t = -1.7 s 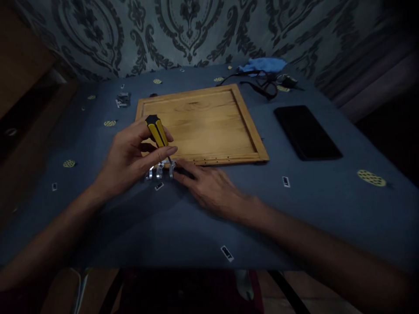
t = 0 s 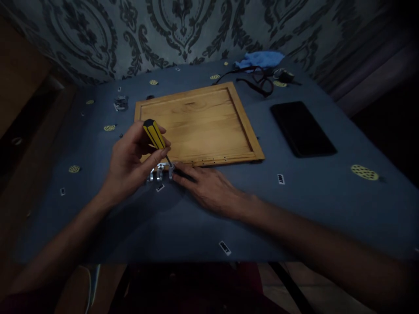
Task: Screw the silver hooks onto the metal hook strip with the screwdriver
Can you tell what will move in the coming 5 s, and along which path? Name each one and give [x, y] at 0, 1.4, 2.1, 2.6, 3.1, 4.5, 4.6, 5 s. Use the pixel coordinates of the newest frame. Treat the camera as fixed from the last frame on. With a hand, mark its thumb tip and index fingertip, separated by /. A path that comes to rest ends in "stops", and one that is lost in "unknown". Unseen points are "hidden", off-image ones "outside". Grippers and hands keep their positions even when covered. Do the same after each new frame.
yellow and black screwdriver: [158, 141] [151, 142] [149, 145] [144, 146] [151, 140] [144, 139] [148, 141] [150, 142]
left hand: [175, 151]/[164, 134] [170, 147]/[148, 125] [167, 153]/[159, 141] [163, 151]/[156, 141] [169, 153]/[159, 132] [166, 147]/[154, 129] [170, 151]/[157, 134] [172, 154]/[161, 135]

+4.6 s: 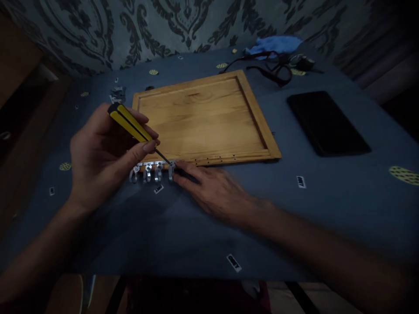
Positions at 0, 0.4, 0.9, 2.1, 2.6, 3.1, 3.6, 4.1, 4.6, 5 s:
yellow and black screwdriver: [138, 132] [142, 134] [143, 134] [145, 138] [145, 137] [147, 136] [143, 133] [146, 136] stops
left hand: [167, 146]/[151, 123] [170, 150]/[156, 125] [173, 150]/[157, 129] [171, 143]/[162, 140] [175, 151]/[155, 125] [174, 153]/[158, 120] [172, 152]/[154, 109] [172, 151]/[159, 115] [176, 158]/[162, 103] [174, 157]/[153, 99]

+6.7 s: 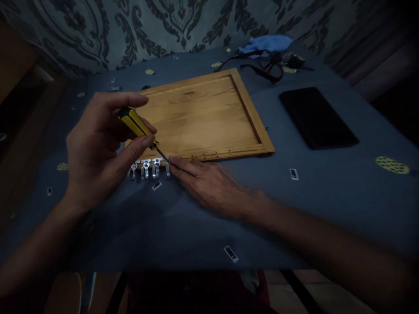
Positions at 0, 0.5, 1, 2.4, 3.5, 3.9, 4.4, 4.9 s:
yellow and black screwdriver: [142, 132] [143, 132] [143, 131] [142, 131] [141, 132] [143, 133] [132, 126] [141, 133]
left hand: [169, 153]/[151, 96] [165, 149]/[155, 99] [158, 138]/[154, 96] [155, 138]/[150, 92] [158, 137]/[150, 95] [160, 143]/[153, 98] [148, 139]/[138, 83] [158, 145]/[152, 96]

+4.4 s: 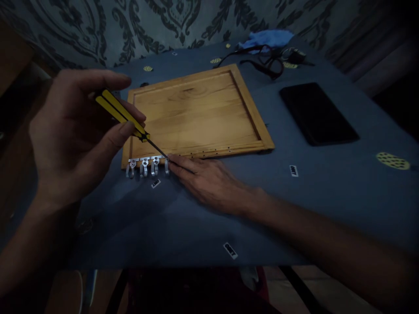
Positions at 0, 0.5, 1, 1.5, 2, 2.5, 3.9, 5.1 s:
yellow and black screwdriver: [129, 121] [138, 128] [143, 131] [142, 131] [139, 130] [130, 126] [142, 131] [130, 127]
left hand: [146, 135]/[134, 76] [156, 141]/[149, 90] [160, 144]/[154, 98] [154, 143]/[158, 99] [161, 149]/[151, 90] [151, 135]/[139, 78] [156, 137]/[152, 99] [139, 135]/[138, 93]

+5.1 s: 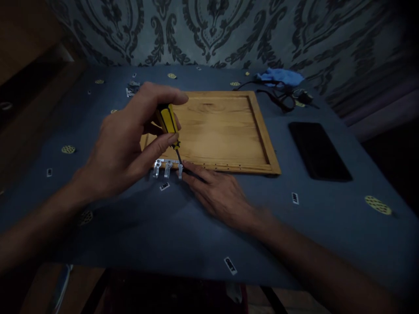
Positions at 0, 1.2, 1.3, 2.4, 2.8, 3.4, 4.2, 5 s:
yellow and black screwdriver: [172, 130] [178, 138] [179, 139] [179, 136] [180, 139] [177, 133] [181, 137] [181, 138]
left hand: [175, 138]/[192, 102] [189, 144]/[201, 116] [190, 145]/[202, 120] [193, 155]/[198, 107] [189, 153]/[204, 110] [185, 142]/[196, 105] [187, 150]/[210, 115] [185, 149]/[207, 112]

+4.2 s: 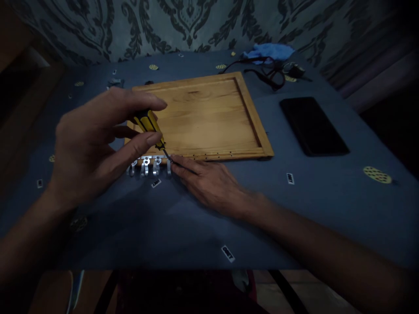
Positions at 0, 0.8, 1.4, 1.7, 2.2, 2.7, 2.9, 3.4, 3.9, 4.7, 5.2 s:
left hand: [163, 143]/[175, 102] [159, 142]/[170, 98] [156, 133]/[156, 98] [159, 137]/[167, 96] [152, 133]/[164, 96] [157, 133]/[163, 98] [158, 135]/[162, 96] [155, 138]/[170, 101] [163, 139]/[172, 101] [151, 134]/[160, 94] [156, 137]/[161, 99]

